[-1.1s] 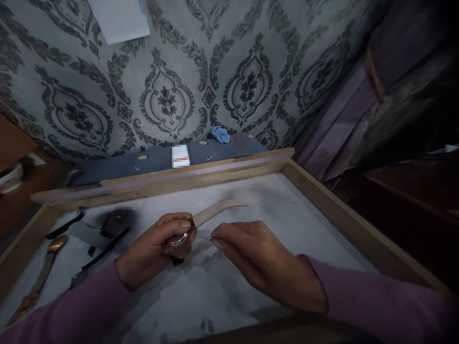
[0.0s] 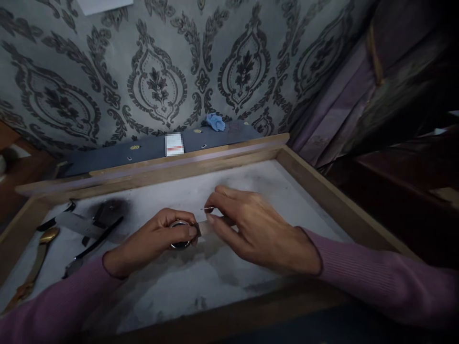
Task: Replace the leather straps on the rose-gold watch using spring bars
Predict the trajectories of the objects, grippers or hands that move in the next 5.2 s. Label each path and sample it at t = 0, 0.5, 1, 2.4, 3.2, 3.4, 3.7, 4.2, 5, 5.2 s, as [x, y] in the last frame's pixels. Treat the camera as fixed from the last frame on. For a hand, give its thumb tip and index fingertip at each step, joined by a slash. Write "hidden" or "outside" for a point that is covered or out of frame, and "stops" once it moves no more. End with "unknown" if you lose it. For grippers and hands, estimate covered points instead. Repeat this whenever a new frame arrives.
rose-gold watch with beige leather strap: [181, 234] [185, 241] [186, 244] [182, 241] [181, 240] [181, 240] [181, 239] [181, 239] [183, 234] [184, 234]
thin metal spring bar tool: [209, 208] [219, 229] [217, 225] [218, 228] [221, 227] stops
left hand: [199, 230]/[191, 247] [203, 242]/[199, 257] [204, 261]/[206, 260] [189, 262]/[191, 256] [188, 260]/[187, 256] [187, 259]/[185, 254] [186, 259]/[185, 254] [187, 259]/[185, 254] [202, 247]/[191, 248] [203, 245]/[191, 249]
right hand: [210, 217]/[210, 218] [199, 243]/[211, 254] [198, 244]/[213, 251] [195, 249]/[207, 253] [195, 240]/[206, 252] [195, 244]/[207, 253] [200, 238]/[209, 253] [197, 242]/[208, 255] stops

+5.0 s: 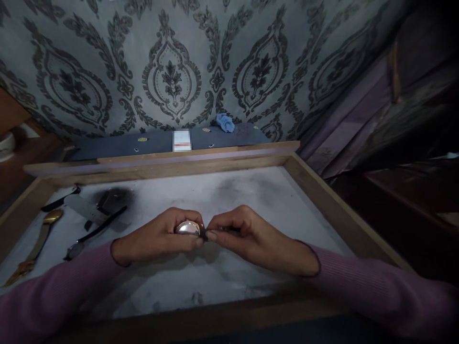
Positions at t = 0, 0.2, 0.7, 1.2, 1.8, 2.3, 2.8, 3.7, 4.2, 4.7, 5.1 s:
thin metal spring bar tool: [228, 229] [228, 229] [226, 228] [221, 227] [216, 212] [210, 225] stops
left hand: [206, 243]/[195, 244] [208, 242]/[195, 244] [209, 236]/[196, 243] [205, 234]/[195, 243] stops
right hand: [201, 240]/[211, 253] [201, 238]/[212, 253] [199, 242]/[214, 252] [198, 237]/[211, 247] [221, 213]/[214, 219] [216, 225]/[214, 233] [217, 225]/[213, 235] [208, 230]/[217, 250] [213, 232]/[222, 251] [213, 229]/[212, 244] [214, 229]/[210, 243]

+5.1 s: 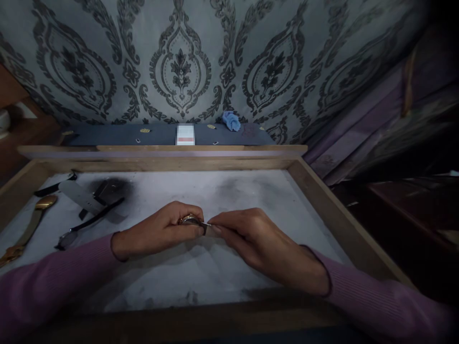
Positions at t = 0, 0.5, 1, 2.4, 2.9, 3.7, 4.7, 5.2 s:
right hand: [216, 228]/[210, 242] [218, 230]/[213, 243] [217, 230]/[211, 243] [216, 230]/[212, 242] [216, 229]/[208, 240] [213, 233]/[215, 248] [215, 236]/[220, 253] [213, 233]/[211, 247]

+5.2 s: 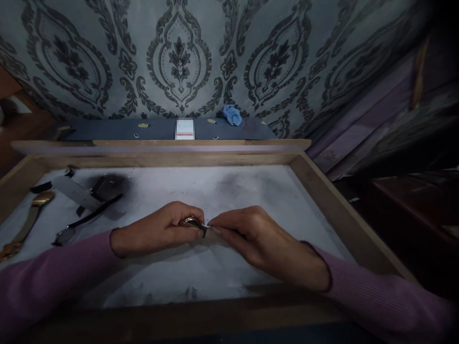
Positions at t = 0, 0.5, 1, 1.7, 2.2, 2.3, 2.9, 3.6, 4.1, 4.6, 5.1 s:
right hand: [213, 229]/[211, 244] [214, 234]/[225, 254] [216, 232]/[215, 246] [217, 229]/[214, 244] [218, 229]/[213, 243] [219, 228]/[214, 243] [215, 229]/[219, 248] [211, 227]/[208, 243] [216, 226]/[211, 237] [215, 227]/[217, 237] [211, 228]/[216, 238]

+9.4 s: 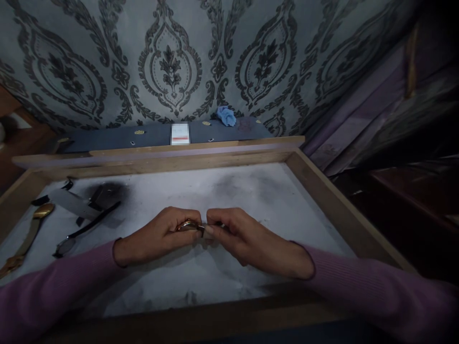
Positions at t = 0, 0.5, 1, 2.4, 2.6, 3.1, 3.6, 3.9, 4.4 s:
left hand: [203, 233]/[199, 244] [208, 232]/[203, 243] [203, 229]/[191, 238] stops
right hand: [205, 229]/[215, 242] [205, 230]/[218, 241] [206, 222]/[214, 235] [210, 219]/[225, 235] stops

